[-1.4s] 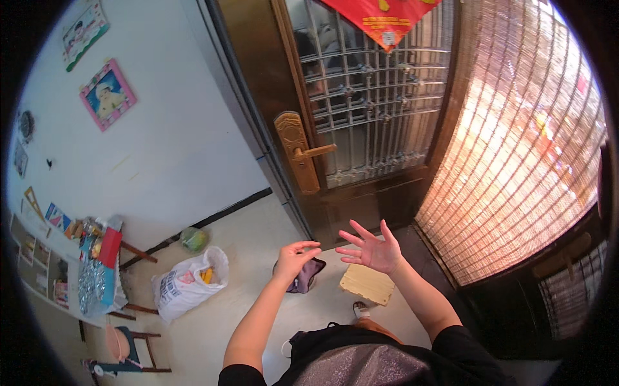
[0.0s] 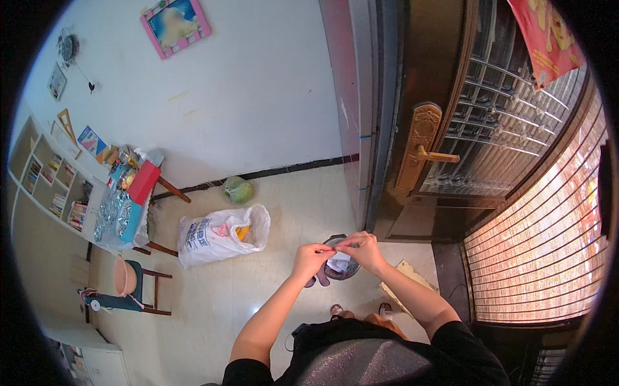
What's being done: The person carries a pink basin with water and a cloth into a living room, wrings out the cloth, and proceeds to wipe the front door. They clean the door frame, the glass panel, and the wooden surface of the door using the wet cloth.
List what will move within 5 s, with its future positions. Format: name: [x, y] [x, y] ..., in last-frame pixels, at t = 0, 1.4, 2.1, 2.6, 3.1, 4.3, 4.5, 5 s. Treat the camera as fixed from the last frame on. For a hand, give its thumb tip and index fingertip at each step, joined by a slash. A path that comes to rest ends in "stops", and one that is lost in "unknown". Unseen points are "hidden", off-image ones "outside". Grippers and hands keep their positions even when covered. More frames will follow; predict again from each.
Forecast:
purple and gray cleaning cloth: [319, 277] [273, 296] [282, 288] [290, 280] [303, 279] [424, 270] [430, 268] [412, 265]
left hand: [332, 252]/[331, 250] [275, 278]/[272, 273] [285, 269]/[283, 265] [294, 259]/[294, 255] [311, 257]/[310, 253] [434, 250]/[433, 246] [441, 245]/[440, 242] [427, 244]/[426, 239]
right hand: [340, 250]/[340, 245] [336, 256]/[343, 246] [338, 240]/[329, 246] [352, 225]/[328, 239] [357, 263]/[349, 237] [478, 275]/[477, 274] [472, 277]/[470, 276] [463, 281]/[461, 278]

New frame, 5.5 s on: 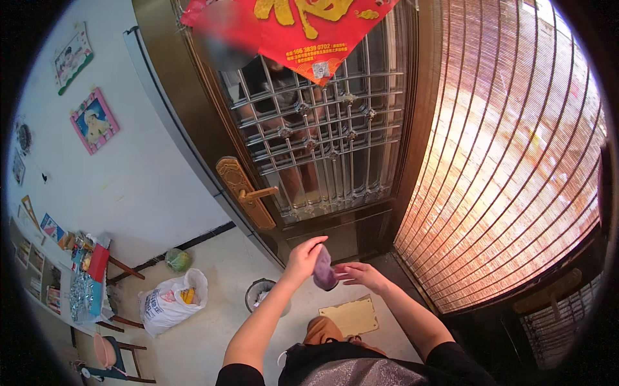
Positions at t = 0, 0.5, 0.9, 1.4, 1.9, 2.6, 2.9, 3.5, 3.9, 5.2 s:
purple and gray cleaning cloth: [324, 270] [372, 217] [384, 113] outside hidden hidden hidden hidden hidden outside
left hand: [320, 247]/[325, 239] [376, 251]/[385, 236] [256, 139]/[253, 125] [139, 12]/[123, 11] outside outside/[129, 5] outside outside outside [97, 7]/[103, 20]
right hand: [347, 268]/[339, 266] [382, 212]/[370, 205] [378, 117]/[364, 109] outside unknown

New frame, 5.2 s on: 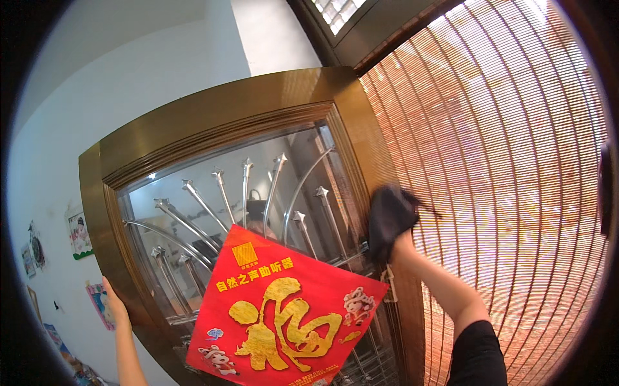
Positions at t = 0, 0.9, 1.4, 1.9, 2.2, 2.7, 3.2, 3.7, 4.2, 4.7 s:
purple and gray cleaning cloth: [392, 220] [369, 203] [227, 124] [266, 187] [361, 102] [141, 133] [188, 120] [120, 136] [94, 264] [115, 204]
left hand: [102, 279]/[112, 280] [105, 280]/[115, 282] [105, 280]/[113, 279] [109, 282]/[114, 280] [108, 282]/[113, 279] [108, 281]/[111, 285] [111, 281]/[122, 281] [115, 280]/[129, 283] [119, 282]/[130, 283] [113, 294]/[139, 289]
right hand: [381, 215]/[380, 202] [363, 191]/[359, 177] [216, 122]/[216, 113] [251, 144]/[255, 139] [329, 101]/[337, 81] [119, 168]/[125, 133] [179, 138]/[184, 131] [113, 161]/[107, 140] [88, 244]/[86, 245] [107, 224]/[113, 214]

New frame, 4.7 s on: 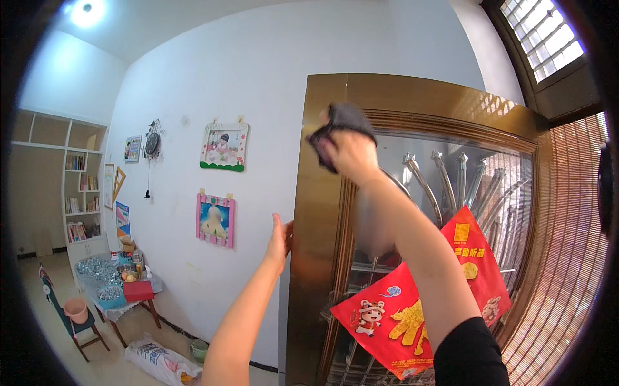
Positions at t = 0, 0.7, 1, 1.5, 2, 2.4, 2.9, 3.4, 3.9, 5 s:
purple and gray cleaning cloth: [341, 132] [321, 161] [305, 236] [501, 152] [427, 144] [526, 199] [507, 254] [446, 175] [419, 181] [536, 232]
left hand: [274, 214]/[299, 221] [260, 208]/[298, 222] [265, 215]/[296, 225] [286, 221]/[286, 219] [278, 223]/[283, 225] [280, 219]/[279, 218] [279, 221]/[279, 219] [275, 224]/[276, 223] [274, 222]/[269, 220] [266, 219]/[263, 216]
right hand: [322, 147]/[330, 141] [321, 176]/[314, 163] [312, 245]/[310, 240] [482, 152]/[499, 132] [425, 158]/[429, 136] [515, 203]/[526, 181] [496, 261]/[505, 235] [433, 192]/[434, 159] [420, 200]/[417, 176] [534, 236]/[545, 217]

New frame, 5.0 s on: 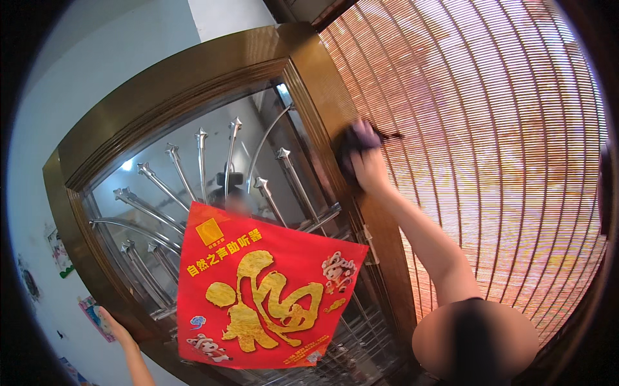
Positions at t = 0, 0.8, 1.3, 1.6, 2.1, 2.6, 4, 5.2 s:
purple and gray cleaning cloth: [356, 148] [342, 78] [293, 40] [328, 88] [398, 269] [397, 253] [374, 232] [136, 264]
left hand: [101, 308]/[104, 302] [102, 306]/[110, 301] [102, 308]/[106, 302] [102, 309]/[105, 304] [100, 304]/[97, 301] [101, 303]/[101, 301] [105, 304]/[111, 299] [113, 302]/[122, 298]
right hand: [356, 153]/[360, 124] [331, 105]/[338, 79] [274, 53]/[276, 42] [321, 108]/[321, 87] [383, 288]/[397, 264] [378, 274]/[383, 254] [359, 252]/[357, 234] [153, 261]/[140, 262]

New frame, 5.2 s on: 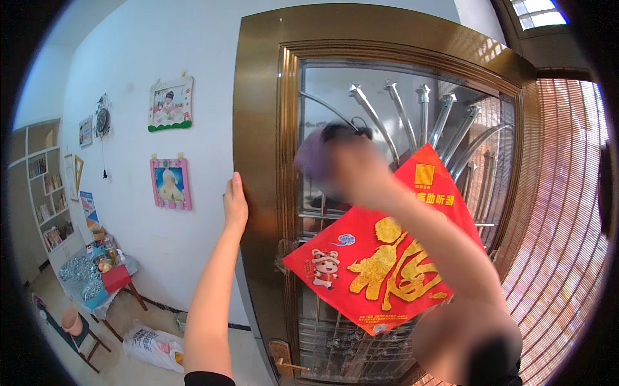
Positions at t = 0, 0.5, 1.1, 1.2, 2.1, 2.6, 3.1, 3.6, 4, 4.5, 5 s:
purple and gray cleaning cloth: [327, 154] [310, 93] [258, 291] [269, 310] [340, 212] [284, 217] [272, 339] [271, 294] [276, 337] [331, 328] [310, 317]
left hand: [237, 174]/[241, 177] [242, 173]/[251, 176] stops
right hand: [352, 163]/[332, 155] [306, 127]/[295, 107] [269, 301]/[258, 293] [275, 317]/[268, 312] [351, 218]/[343, 216] [294, 246]/[281, 228] [288, 344]/[288, 340] [279, 313]/[283, 313] [292, 349]/[291, 343] [330, 338]/[328, 328] [317, 333]/[312, 324]

